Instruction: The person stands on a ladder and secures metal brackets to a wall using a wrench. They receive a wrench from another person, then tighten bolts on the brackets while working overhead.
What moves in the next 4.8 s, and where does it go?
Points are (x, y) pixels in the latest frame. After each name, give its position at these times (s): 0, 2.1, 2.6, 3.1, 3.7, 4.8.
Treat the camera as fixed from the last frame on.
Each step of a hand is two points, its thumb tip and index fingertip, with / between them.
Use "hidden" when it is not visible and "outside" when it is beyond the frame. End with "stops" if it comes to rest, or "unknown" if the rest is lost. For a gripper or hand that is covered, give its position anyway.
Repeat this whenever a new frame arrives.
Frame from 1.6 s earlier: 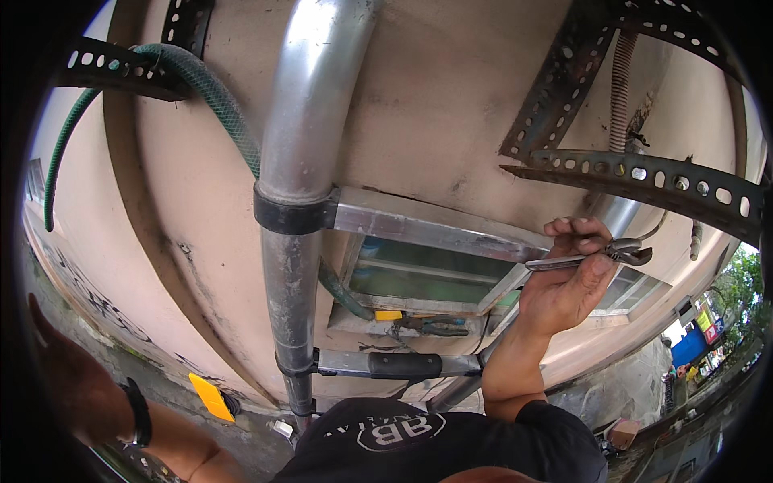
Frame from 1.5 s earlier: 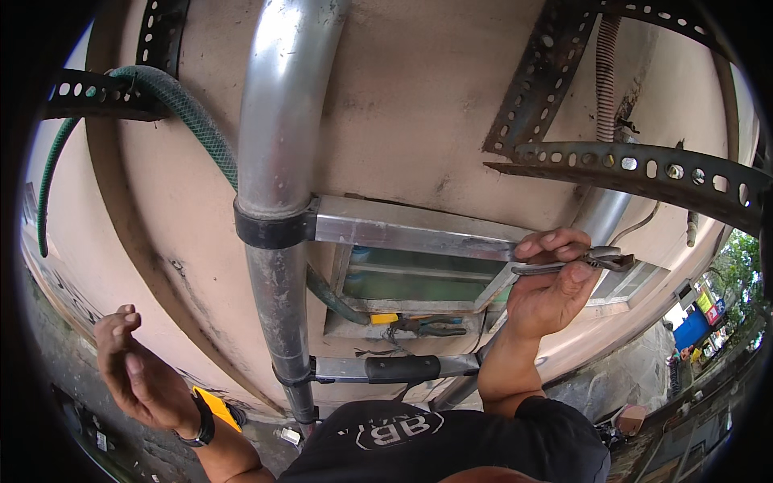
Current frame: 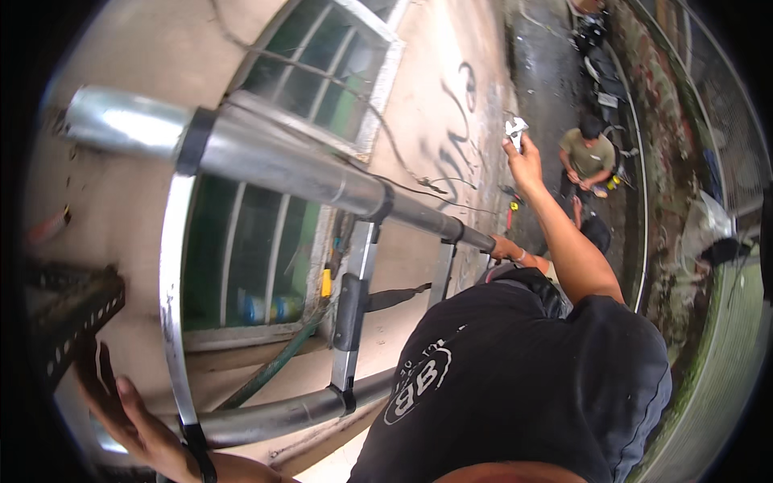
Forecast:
silver adjustable wrench: (517, 136) (564, 233) (558, 230) (575, 223) (475, 108) (218, 359)
small metal bolt with nut: hidden hidden hidden hidden (451, 120) (171, 358)
right hand: (506, 145)/(511, 144) (552, 236)/(566, 235) (547, 231)/(562, 232) (567, 220)/(572, 225) (464, 121)/(455, 117) (185, 351)/(164, 352)

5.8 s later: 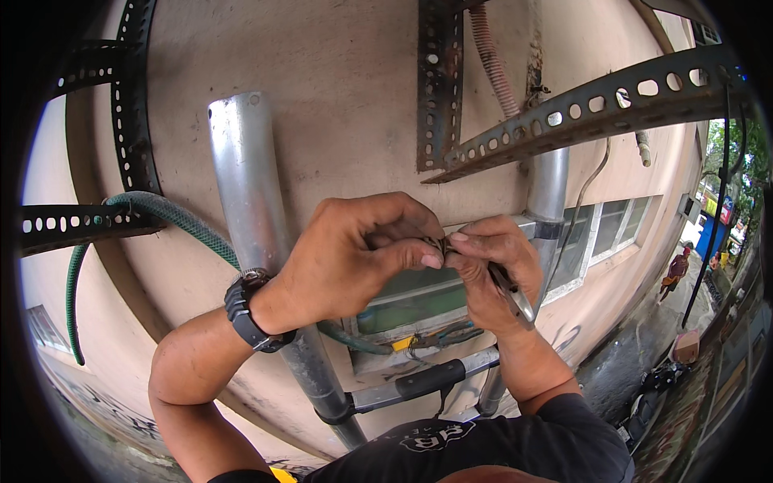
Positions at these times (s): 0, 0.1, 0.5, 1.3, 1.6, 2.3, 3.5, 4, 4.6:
silver adjustable wrench: (511, 293) (507, 299) (510, 288) (496, 311) (474, 320) (494, 329) (560, 316) (678, 189) (631, 75)
small metal bolt with nut: (441, 245) (440, 242) (443, 244) (435, 254) (431, 257) (466, 253) hidden hidden hidden
left hand: (426, 255)/(429, 237) (426, 253)/(427, 237) (427, 255)/(428, 234) (429, 264)/(428, 240) (430, 260)/(424, 244) (460, 251)/(454, 260) outside outside outside
right hand: (445, 254)/(459, 230) (445, 252)/(461, 226) (447, 253)/(459, 227) (439, 272)/(445, 237) (429, 281)/(436, 239) (455, 263)/(473, 245) (526, 259)/(546, 244) (643, 123)/(658, 112) (554, 18)/outside

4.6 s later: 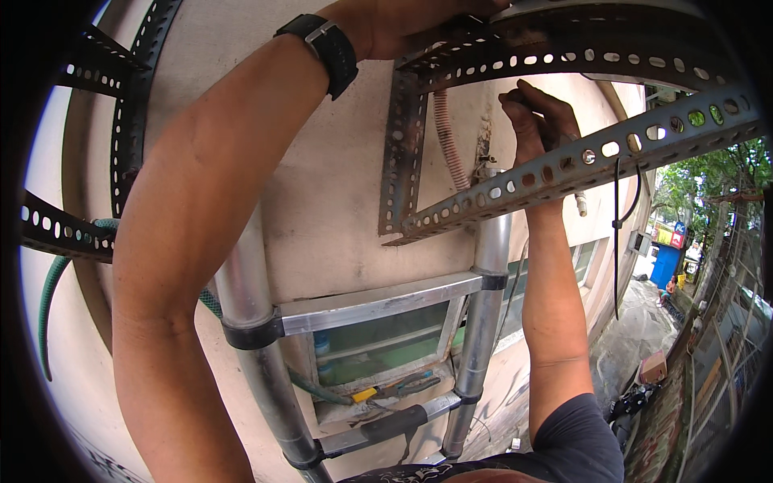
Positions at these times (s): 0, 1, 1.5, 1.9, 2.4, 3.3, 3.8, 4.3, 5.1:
silver adjustable wrench: (563, 145) (537, 135) (540, 131) (540, 126) (536, 104) (545, 89) (551, 87) (553, 86) (545, 83)
left hand: (493, 5)/(504, 21) (503, 94)/(480, 87) (495, 81)/(478, 86) (500, 87)/(487, 82) (498, 57)/(489, 48) (502, 47)/(486, 33) (491, 42)/(482, 34) (495, 46)/(489, 38) (496, 43)/(480, 31)
right hand: (502, 102)/(519, 82) (483, 100)/(486, 84) (477, 94)/(487, 74) (482, 102)/(494, 86) (553, 69)/(521, 52) (535, 71)/(502, 25) (525, 68)/(505, 29) (516, 59)/(512, 49) (497, 57)/(500, 31)

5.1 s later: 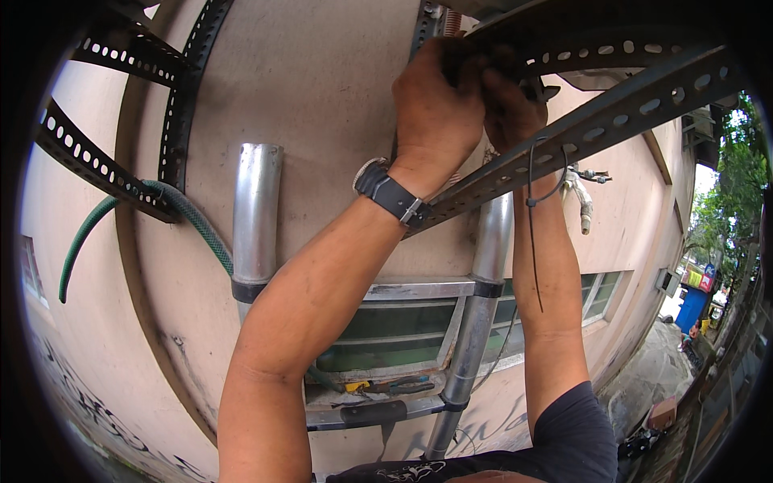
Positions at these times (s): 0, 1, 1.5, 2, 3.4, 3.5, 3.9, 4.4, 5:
left hand: (477, 59)/(468, 50) (470, 60)/(466, 48) (473, 66)/(481, 50) (474, 81)/(496, 70) (488, 75)/(505, 59) (490, 77)/(507, 65) (478, 75)/(498, 57) (466, 77)/(498, 54) (469, 77)/(496, 54)
right hand: (484, 73)/(491, 48) (477, 74)/(491, 51) (482, 77)/(491, 53) (483, 105)/(487, 74) (509, 83)/(507, 64) (509, 86)/(510, 69) (498, 85)/(496, 63) (486, 79)/(489, 61) (486, 80)/(489, 60)

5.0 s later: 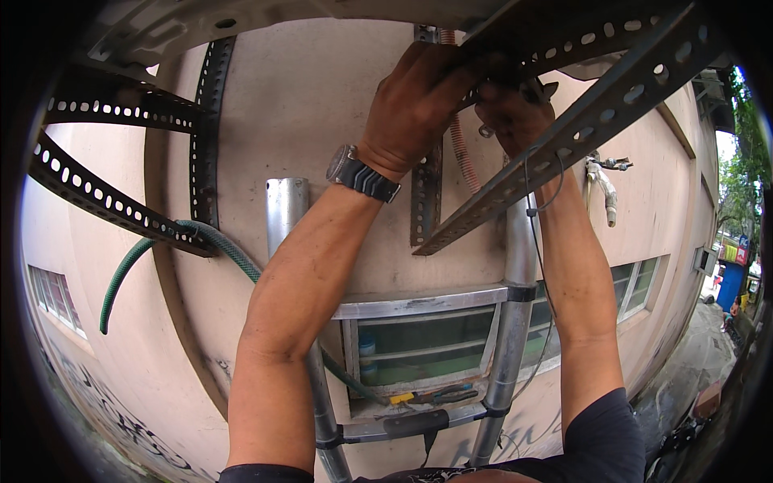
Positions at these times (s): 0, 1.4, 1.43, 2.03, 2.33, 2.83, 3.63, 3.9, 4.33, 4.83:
left hand: (468, 88)/(487, 61) (472, 83)/(474, 68) (472, 83)/(473, 67) (476, 82)/(472, 65) (475, 81)/(469, 67) (475, 76)/(475, 59) (481, 69)/(479, 52) (470, 70)/(461, 75) (477, 55)/(485, 67) (483, 51)/(491, 70)
right hand: (485, 87)/(485, 67) (487, 84)/(484, 63) (486, 84)/(483, 63) (489, 86)/(486, 65) (485, 87)/(479, 58) (487, 85)/(483, 66) (489, 87)/(487, 69) (496, 84)/(488, 65) (503, 79)/(494, 65) (493, 79)/(485, 59)

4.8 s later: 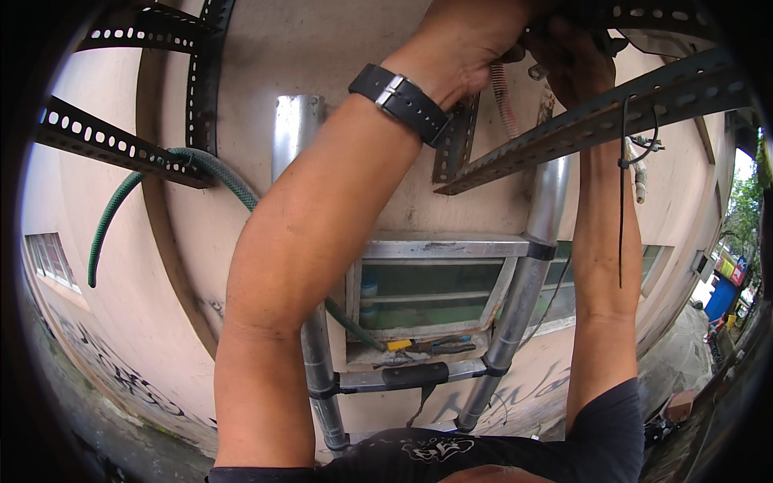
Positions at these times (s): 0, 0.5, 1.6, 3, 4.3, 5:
left hand: outside/(553, 11) outside (589, 87)/(563, 46) (494, 13)/outside (509, 0)/outside (507, 12)/outside
right hand: (555, 19)/outside (553, 22)/outside (544, 68)/(554, 31) (621, 43)/outside (607, 24)/outside (607, 8)/outside

